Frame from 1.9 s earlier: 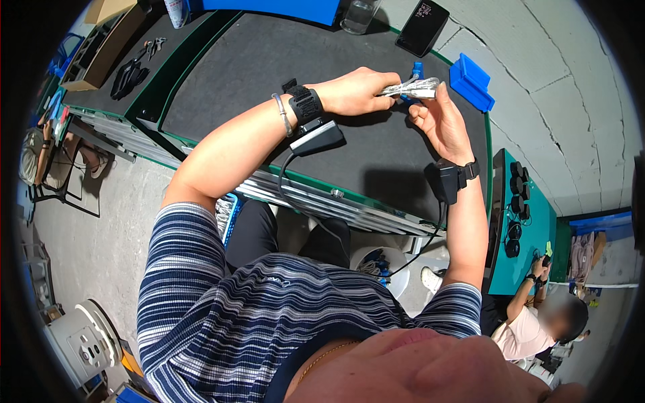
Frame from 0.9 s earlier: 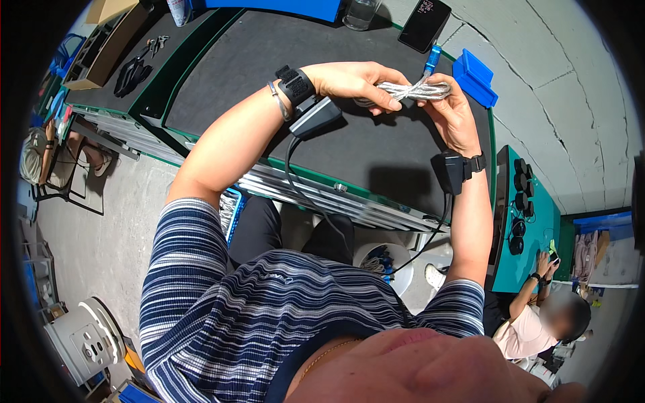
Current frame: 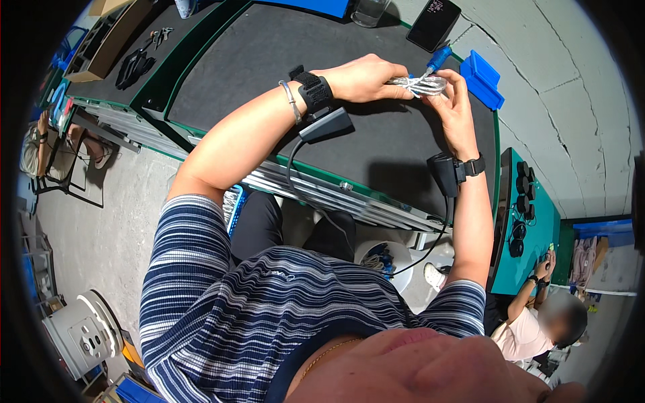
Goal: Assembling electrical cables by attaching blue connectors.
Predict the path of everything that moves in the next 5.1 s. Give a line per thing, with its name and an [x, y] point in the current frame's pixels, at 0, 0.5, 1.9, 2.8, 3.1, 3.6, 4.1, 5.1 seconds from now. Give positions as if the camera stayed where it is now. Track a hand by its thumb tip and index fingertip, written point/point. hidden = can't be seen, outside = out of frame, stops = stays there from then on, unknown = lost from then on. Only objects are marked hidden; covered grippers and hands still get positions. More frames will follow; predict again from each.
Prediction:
coiled silver cable with blue connector: [415, 85] [413, 82] [383, 48] [433, 101] [422, 93] [405, 65] [385, 55] [375, 51]
coiled silver cable with blue connector: hidden hidden [436, 104] [392, 92] stops
small red circuit board adapter: hidden [475, 68] hidden [505, 73] [505, 84] [487, 98] [465, 85] [446, 87]
left hand: [408, 99]/[406, 81] [404, 91]/[397, 77] [394, 60]/[384, 65] [425, 105]/[427, 96] [419, 119]/[417, 115] [421, 74]/[408, 86] [398, 68]/[380, 73] [400, 61]/[378, 71]
right hand: [431, 92]/[437, 73] [439, 88]/[425, 74] [423, 108]/[429, 89] [475, 81]/[467, 68] [471, 85]/[464, 71] [481, 83]/[457, 66] [450, 82]/[456, 66] [431, 90]/[443, 81]

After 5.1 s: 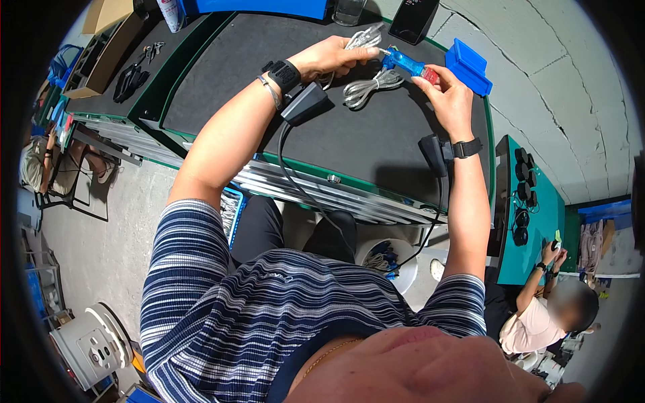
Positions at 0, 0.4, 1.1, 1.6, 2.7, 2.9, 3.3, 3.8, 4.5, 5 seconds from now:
coiled silver cable with blue connector: [355, 47] [348, 37] [341, 27] [343, 24] [347, 26] stops
left hand: [379, 54]/[360, 67] [373, 45]/[362, 58] [366, 26]/[366, 35] [367, 23]/[371, 34] [367, 34]/[368, 36] [368, 37]/[369, 37] [369, 36]/[368, 44] [370, 31]/[368, 39] [371, 36]/[367, 41] [370, 36]/[369, 43]
right hand: [414, 80]/[426, 70] [413, 79]/[423, 67] [417, 75]/[430, 66] [422, 74]/[427, 57] [414, 77]/[424, 62] [417, 76]/[423, 62] [415, 76]/[420, 62] [410, 79]/[415, 61] [409, 78]/[413, 60] [409, 79]/[408, 61]

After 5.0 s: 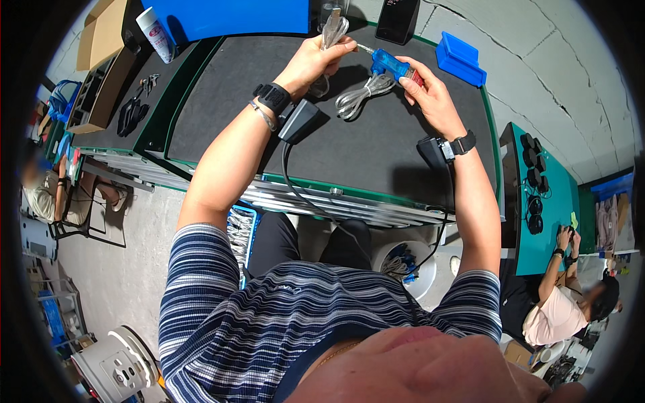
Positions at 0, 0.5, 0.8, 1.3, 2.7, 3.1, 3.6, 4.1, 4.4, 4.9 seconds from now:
coiled silver cable with blue connector: [331, 40] [337, 46] [341, 48] [340, 44] [360, 68] [364, 75] [363, 72] [365, 72] [369, 64] [377, 77]
small red circuit board adapter: [415, 78] [418, 85] [419, 82] [421, 71] [435, 93] [438, 95] [438, 95] [443, 91] [408, 84] hidden
left hand: [354, 44]/[355, 51] [357, 53]/[358, 59] [357, 59]/[358, 61] [360, 54]/[361, 59] [371, 82]/[370, 85] [370, 90]/[369, 91] [370, 85]/[367, 83] [376, 84]/[374, 82] [376, 77]/[378, 77] [378, 92]/[378, 80]
right hand: [400, 82]/[396, 63] [395, 87]/[400, 70] [398, 82]/[406, 65] [420, 65]/[413, 58] [459, 69]/[424, 83] [463, 71]/[428, 88] [458, 67]/[425, 79] [459, 64]/[425, 78] [451, 62]/[438, 57] [412, 77]/[408, 69]

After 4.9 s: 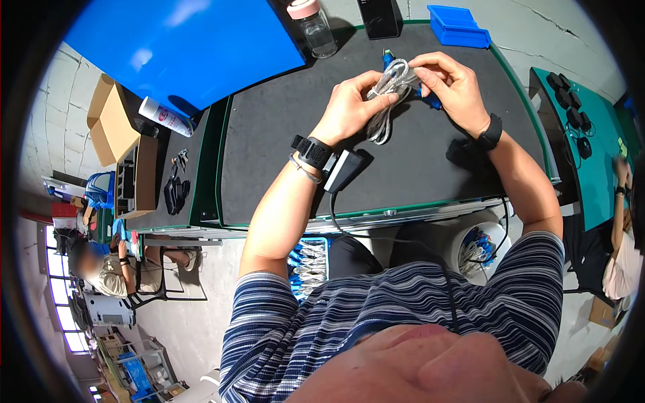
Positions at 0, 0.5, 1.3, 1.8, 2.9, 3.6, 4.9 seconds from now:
coiled silver cable with blue connector: [387, 86] [380, 83] [395, 88] [382, 79] [392, 78] [404, 103] [357, 232]
coiled silver cable with blue connector: [384, 116] [384, 116] [384, 116] [384, 116] [388, 108] [390, 111] [342, 268]
small red circuit board adapter: hidden hidden hidden hidden [437, 67] [458, 54] [382, 182]
left hand: [394, 99]/[389, 86] [386, 98]/[371, 82] [386, 84]/[394, 97] [385, 88]/[384, 89] [391, 94]/[388, 83] [413, 129]/[416, 115] [348, 253]/[343, 237]
right hand: [419, 74]/[411, 66] [419, 70]/[414, 64] [421, 64]/[417, 64] [415, 82]/[414, 68] [412, 72]/[405, 97] [399, 100]/[391, 79] [406, 110]/[395, 96]

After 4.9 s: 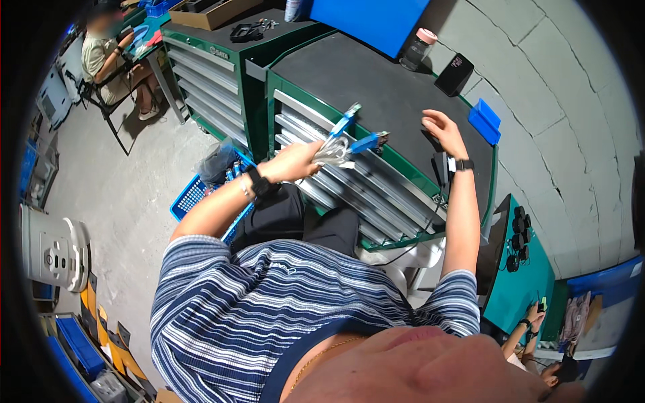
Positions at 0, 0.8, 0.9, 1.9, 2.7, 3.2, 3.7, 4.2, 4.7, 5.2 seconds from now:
coiled silver cable with blue connector: [338, 157] [290, 242] [290, 243] [304, 242] [309, 244] [314, 248] [311, 254] [314, 250] [316, 248] [320, 247]
coiled silver cable with blue connector: [329, 149] [286, 231] [286, 232] [297, 238] [302, 240] [308, 245] [304, 250] [307, 245] [311, 243] [316, 242]
small red circuit board adapter: [383, 139] [333, 230] [332, 230] [350, 242] [361, 249] [364, 246] stops
left hand: [318, 165]/[324, 153] [273, 241]/[282, 224] [271, 242]/[279, 225] [282, 244]/[292, 230] [290, 254]/[300, 234] [294, 253]/[296, 238] [293, 269]/[302, 252] [295, 267]/[305, 246] [295, 259]/[303, 243] [301, 255]/[307, 236]
right hand: [426, 121]/[424, 112] [330, 233]/[320, 210] [329, 232]/[318, 210] [324, 233]/[329, 221] [340, 239]/[344, 223] [339, 237]/[338, 229] [342, 245]/[340, 227] [347, 236]/[330, 230] [351, 233]/[336, 229] [351, 232]/[335, 228]

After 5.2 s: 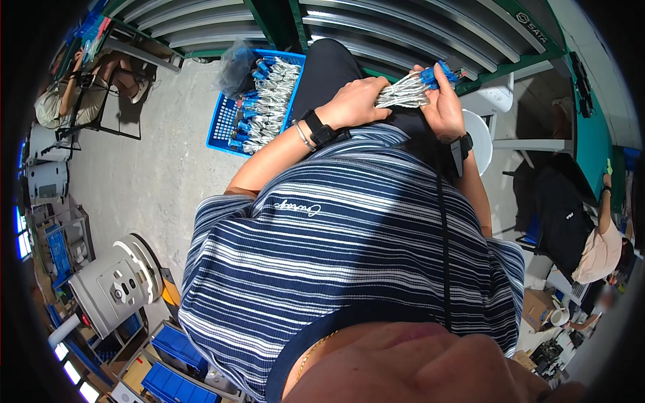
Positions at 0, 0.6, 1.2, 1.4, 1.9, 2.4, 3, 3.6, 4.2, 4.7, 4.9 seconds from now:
coiled silver cable with blue connector: [403, 98] [349, 40] [242, 149] [252, 147] [261, 141] hidden hidden hidden hidden hidden hidden
coiled silver cable with blue connector: [399, 90] [340, 36] [239, 153] [248, 151] [259, 148] hidden hidden hidden hidden hidden hidden
left hand: [391, 107]/[389, 84] [349, 60]/[343, 56] [250, 147]/[254, 154] [261, 146]/[253, 158] [274, 119]/[270, 132] [276, 125]/[274, 131] [275, 136]/[271, 144] [284, 117]/[278, 115] [286, 123]/[279, 120] [276, 109]/[268, 105] [280, 119]/[273, 118]
right hand: [439, 67]/[417, 67] [440, 76]/[426, 69] [440, 122]/[437, 118] [442, 128]/[439, 126] [452, 90]/[452, 90] [437, 93]/[438, 93] [436, 98]/[435, 97] [437, 103]/[436, 101] stops

